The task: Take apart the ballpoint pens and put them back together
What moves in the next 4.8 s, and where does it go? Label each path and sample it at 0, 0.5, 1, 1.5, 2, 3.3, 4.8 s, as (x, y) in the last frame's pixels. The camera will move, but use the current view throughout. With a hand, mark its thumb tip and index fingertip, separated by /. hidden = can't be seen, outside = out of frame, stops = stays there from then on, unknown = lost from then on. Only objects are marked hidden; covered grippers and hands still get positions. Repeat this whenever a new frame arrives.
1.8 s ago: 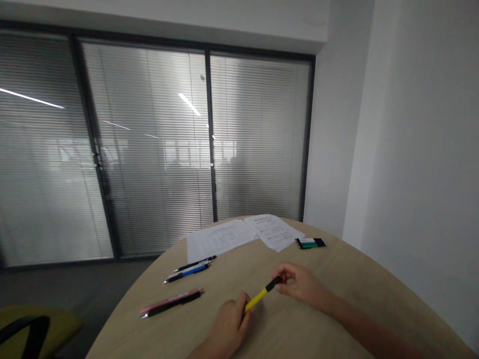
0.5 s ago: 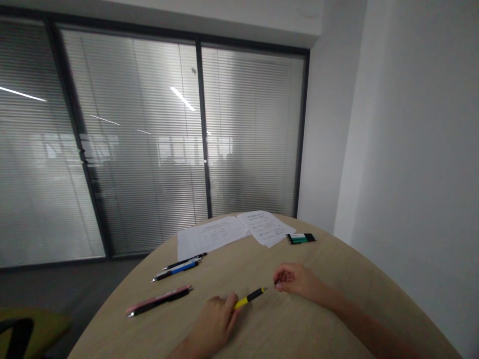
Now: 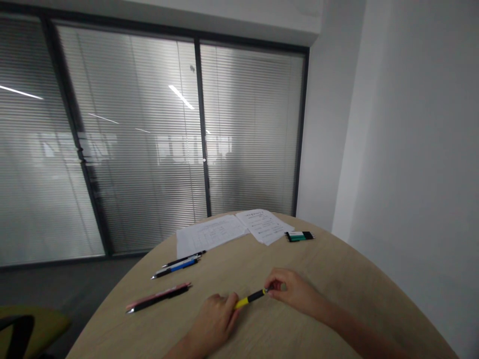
right hand: (271, 294)/(265, 293) (274, 292)/(267, 291) (273, 298)/(265, 293) (270, 292)/(273, 309) (271, 294)/(263, 282) (273, 298)/(267, 294) (273, 297)/(270, 296)

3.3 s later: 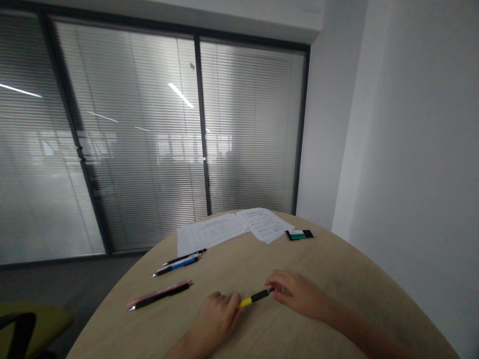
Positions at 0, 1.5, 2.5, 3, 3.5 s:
small conical pen tip: (270, 290) (271, 292) (269, 279) (269, 273) hidden
left hand: (239, 308)/(238, 310) (237, 307)/(238, 311) (238, 308)/(239, 312) (254, 306)/(251, 322) (256, 313)/(251, 314)
right hand: (273, 295)/(267, 292) (273, 295)/(271, 294) (273, 297)/(271, 300) (266, 299)/(258, 291) (272, 307)/(266, 300)

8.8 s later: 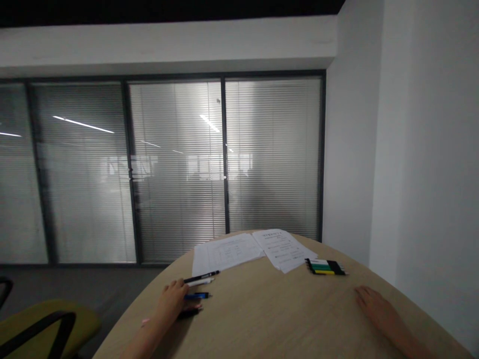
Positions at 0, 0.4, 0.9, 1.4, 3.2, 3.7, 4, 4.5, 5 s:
blue pen barrel: (193, 296) (194, 295) (195, 293) (196, 284) (258, 291) (268, 294) (273, 297) (272, 298) (273, 291)
black rubber pen grip: hidden hidden hidden hidden (275, 295) (285, 295) (289, 296) (288, 296) (286, 292)
left hand: (198, 302)/(190, 293) (199, 303)/(193, 291) (199, 305)/(194, 294) (198, 304)/(199, 283) (262, 285)/(259, 289) (264, 292)/(262, 292) (263, 296)/(258, 306) (261, 288)/(257, 317) (260, 286)/(259, 285)
right hand: (358, 297)/(355, 291) (357, 297)/(354, 291) (355, 296)/(352, 290) (355, 295)/(351, 289) (315, 287)/(309, 285) (289, 284)/(290, 305) (295, 283)/(301, 306) (295, 285)/(298, 309) (292, 287)/(295, 303)

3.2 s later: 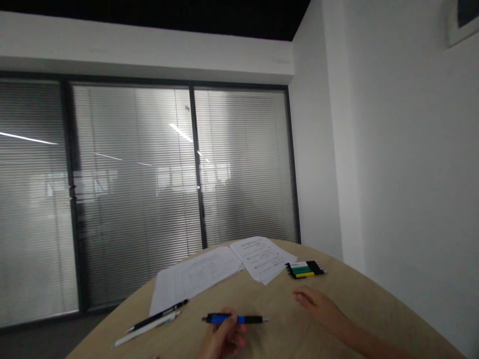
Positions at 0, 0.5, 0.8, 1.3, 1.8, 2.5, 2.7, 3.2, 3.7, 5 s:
blue pen barrel: (234, 319) (247, 320) (254, 322) (252, 324) (252, 315) (250, 320) stops
black rubber pen grip: (254, 319) (266, 316) (271, 316) (270, 317) (268, 312) (267, 315) (269, 314) (267, 315) (272, 311) (269, 311)
left hand: (238, 311)/(235, 317) (241, 318)/(240, 318) (240, 324)/(236, 339) (238, 314)/(234, 355) (236, 312)/(236, 310) (235, 309)/(234, 335) (239, 318)/(235, 313) (233, 308)/(230, 342) (242, 331)/(237, 312) (241, 317)/(238, 336)
right hand: (298, 297)/(293, 296) (270, 301)/(273, 326) (276, 298)/(285, 325) (277, 301)/(282, 329) (273, 304)/(278, 322) (273, 305)/(277, 327) (276, 304)/(279, 327) (274, 306)/(278, 326) (278, 302)/(281, 323) (276, 304)/(280, 321)

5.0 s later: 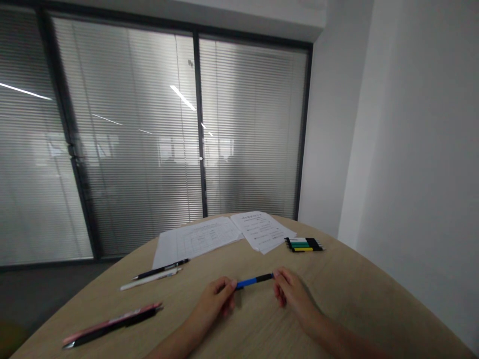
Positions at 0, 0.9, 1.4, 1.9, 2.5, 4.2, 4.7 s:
blue pen barrel: (248, 282) (239, 272) (244, 282) (260, 310) stops
thin ink refill: hidden (273, 263) (270, 264) (267, 264) (258, 279) (252, 291) (254, 291)
black rubber pen grip: (264, 277) (253, 267) (259, 281) (278, 308) stops
small conical pen tip: hidden (285, 262) (284, 263) (283, 264) (275, 271) hidden hidden
left hand: (238, 280)/(233, 296) (227, 270)/(225, 288) (233, 278)/(229, 296) (246, 318)/(248, 318) (240, 291)/(240, 295) (232, 296)/(235, 300) (253, 319)/(254, 311)
right hand: (272, 271)/(275, 286) (288, 261)/(284, 268) unknown

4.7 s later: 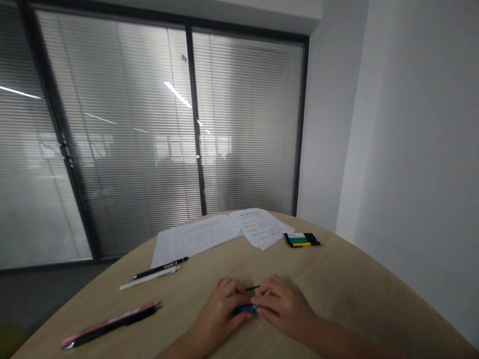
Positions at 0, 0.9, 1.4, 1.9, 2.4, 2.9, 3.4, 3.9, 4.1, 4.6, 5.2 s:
blue pen barrel: (251, 308) (251, 308) (251, 308) (251, 308) (251, 308) (255, 307) (250, 288) (245, 278) (245, 278) (243, 276) (224, 262)
black rubber pen grip: (277, 303) (277, 303) (277, 303) (277, 303) (277, 303) (271, 295) (264, 288) (267, 279) (268, 279) (268, 277) (286, 257)
small metal spring: hidden (236, 282) (232, 282) hidden hidden hidden hidden (228, 293) stops
left hand: (252, 314)/(253, 306) (237, 284)/(236, 295) (226, 287)/(225, 292) (218, 280)/(218, 284) (235, 295)/(236, 299) (245, 312)/(244, 310) (235, 284)/(234, 292) (224, 270)/(221, 286) (223, 269)/(220, 286) (222, 268)/(218, 285) (208, 261)/(206, 280)
right hand: (259, 307)/(249, 305) (272, 271)/(269, 279) (274, 270)/(272, 273) (278, 274)/(272, 275) (278, 275)/(270, 272) (266, 305)/(264, 307) (266, 289)/(259, 287) (268, 282)/(258, 276) (269, 281)/(259, 275) (269, 279)/(261, 275) (283, 260)/(278, 255)

